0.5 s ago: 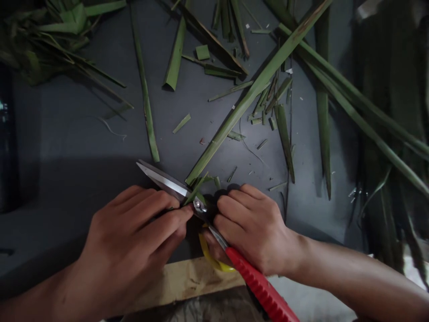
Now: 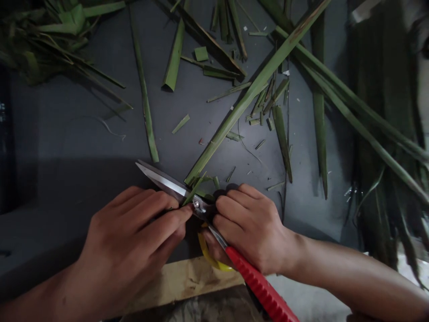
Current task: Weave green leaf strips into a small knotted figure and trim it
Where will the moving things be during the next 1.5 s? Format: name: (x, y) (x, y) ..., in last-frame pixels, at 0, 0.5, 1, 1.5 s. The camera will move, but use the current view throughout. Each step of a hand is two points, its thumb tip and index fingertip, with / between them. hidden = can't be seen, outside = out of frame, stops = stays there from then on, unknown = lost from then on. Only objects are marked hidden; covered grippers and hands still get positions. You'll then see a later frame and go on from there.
red utility knife: (249, 273) (305, 213) (251, 181) (272, 161)
small knotted green leaf figure: (192, 194) (187, 206) (167, 200) (163, 188)
left hand: (185, 212)/(187, 224) (176, 214)/(192, 197) (169, 197)/(173, 172) (163, 192)/(159, 163)
right hand: (202, 225)/(219, 234) (251, 165)/(269, 184) (244, 183)/(250, 170) (255, 178)/(259, 143)

